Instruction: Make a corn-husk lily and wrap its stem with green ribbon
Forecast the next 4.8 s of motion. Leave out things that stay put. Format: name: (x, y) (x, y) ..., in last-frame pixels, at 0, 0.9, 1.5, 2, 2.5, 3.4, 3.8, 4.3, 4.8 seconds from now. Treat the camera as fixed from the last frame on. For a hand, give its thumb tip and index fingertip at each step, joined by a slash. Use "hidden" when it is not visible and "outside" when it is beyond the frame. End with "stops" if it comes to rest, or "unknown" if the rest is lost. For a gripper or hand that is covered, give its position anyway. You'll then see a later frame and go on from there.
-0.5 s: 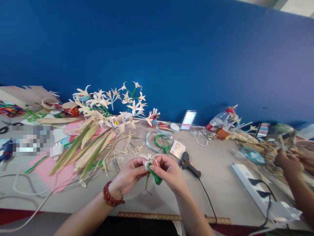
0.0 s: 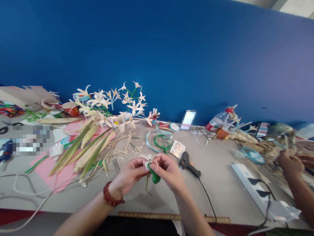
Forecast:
green ribbon: (154, 173) (153, 173) (152, 172) (152, 171) (152, 172) (156, 163) (155, 160) stops
left hand: (150, 167)/(148, 167) (150, 167)/(149, 166) (150, 167)/(148, 167) (150, 167)/(148, 167) (151, 169)/(149, 169) (148, 164)/(146, 165) (148, 162)/(146, 161) (149, 165)/(146, 164) (149, 166)/(145, 164)
right hand: (151, 164)/(155, 166) (150, 164)/(154, 164) (150, 164)/(154, 165) (153, 165)/(154, 163) (153, 167)/(154, 165) (162, 165)/(162, 169) (147, 178)/(148, 177) (150, 175)/(148, 180) (150, 174)/(149, 180)

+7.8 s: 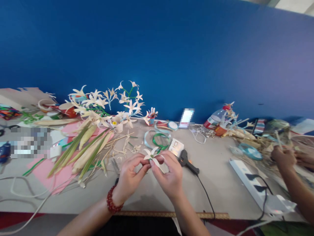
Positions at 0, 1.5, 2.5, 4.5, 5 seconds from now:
white corn-husk lily: (151, 156) (154, 155) (148, 157) (135, 165) (136, 165)
green ribbon: (158, 151) (146, 152) (155, 148) (154, 158) (154, 158)
left hand: (150, 164)/(149, 168) (146, 162)/(150, 160) (147, 162)/(144, 163) (136, 170)/(136, 171) unknown
right hand: (155, 162)/(156, 165) (155, 159)/(155, 164) (150, 161)/(150, 163) (192, 167)/(189, 162) (199, 163)/(191, 162)

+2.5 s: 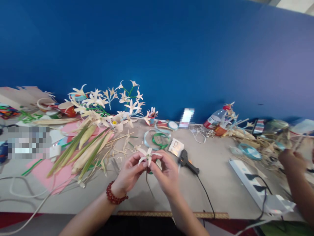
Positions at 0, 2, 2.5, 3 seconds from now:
white corn-husk lily: (149, 157) (136, 165) stops
green ribbon: (156, 148) (155, 158) stops
black hot glue gun: (186, 161) (187, 161) (187, 161) (204, 155)
small white printed packet: (176, 147) (176, 147) (177, 150) (183, 155)
left hand: (147, 162)/(145, 163) (137, 170)/(136, 171) unknown
right hand: (151, 161)/(151, 163) (192, 166)/(190, 162) (199, 163)/(191, 162) (205, 156)/(200, 159)

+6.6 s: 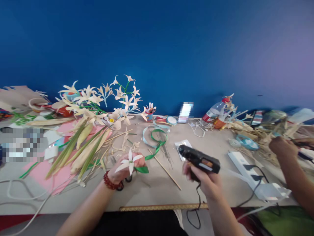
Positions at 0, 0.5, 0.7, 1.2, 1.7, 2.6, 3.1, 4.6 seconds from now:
white corn-husk lily: hidden (141, 152) (140, 150) (143, 155) (139, 159) (138, 157) stops
green ribbon: hidden (152, 154) (151, 154) (147, 162) (148, 164) (150, 164) stops
black hot glue gun: (200, 162) (189, 160) (187, 161) (189, 163) stops
right hand: (189, 165)/(185, 169) (192, 166)/(192, 160) (192, 167)/(192, 160) (148, 166)/(150, 159) (146, 163)/(148, 166) (144, 162)/(146, 163) (143, 162)/(145, 162) (143, 160)/(145, 161)

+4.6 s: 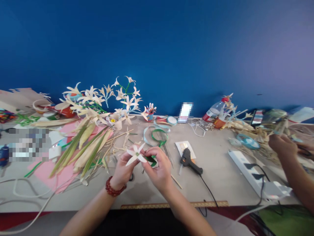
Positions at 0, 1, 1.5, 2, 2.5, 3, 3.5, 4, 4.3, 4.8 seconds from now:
white corn-husk lily: (137, 155) (136, 157) (137, 156) (137, 154) (140, 150) (142, 145) stops
right hand: (144, 158)/(146, 158) (144, 160)/(144, 161) (144, 159)/(146, 161) (143, 158)/(145, 160) (143, 154)/(146, 155) (144, 151)/(148, 153) (144, 150)/(148, 152) (143, 151)/(146, 153) (143, 151)/(147, 153) (144, 150)/(149, 153)

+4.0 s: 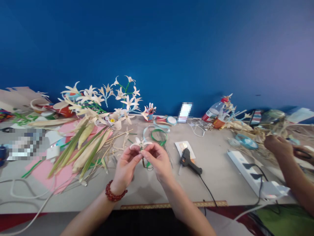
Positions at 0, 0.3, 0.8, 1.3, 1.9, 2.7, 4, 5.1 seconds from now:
left hand: (141, 155)/(138, 150) (142, 154)/(138, 151) (142, 154)/(139, 150) (142, 154)/(140, 150) (142, 153)/(140, 150) (142, 154)/(139, 149) (142, 156)/(140, 150) (143, 155)/(144, 154)

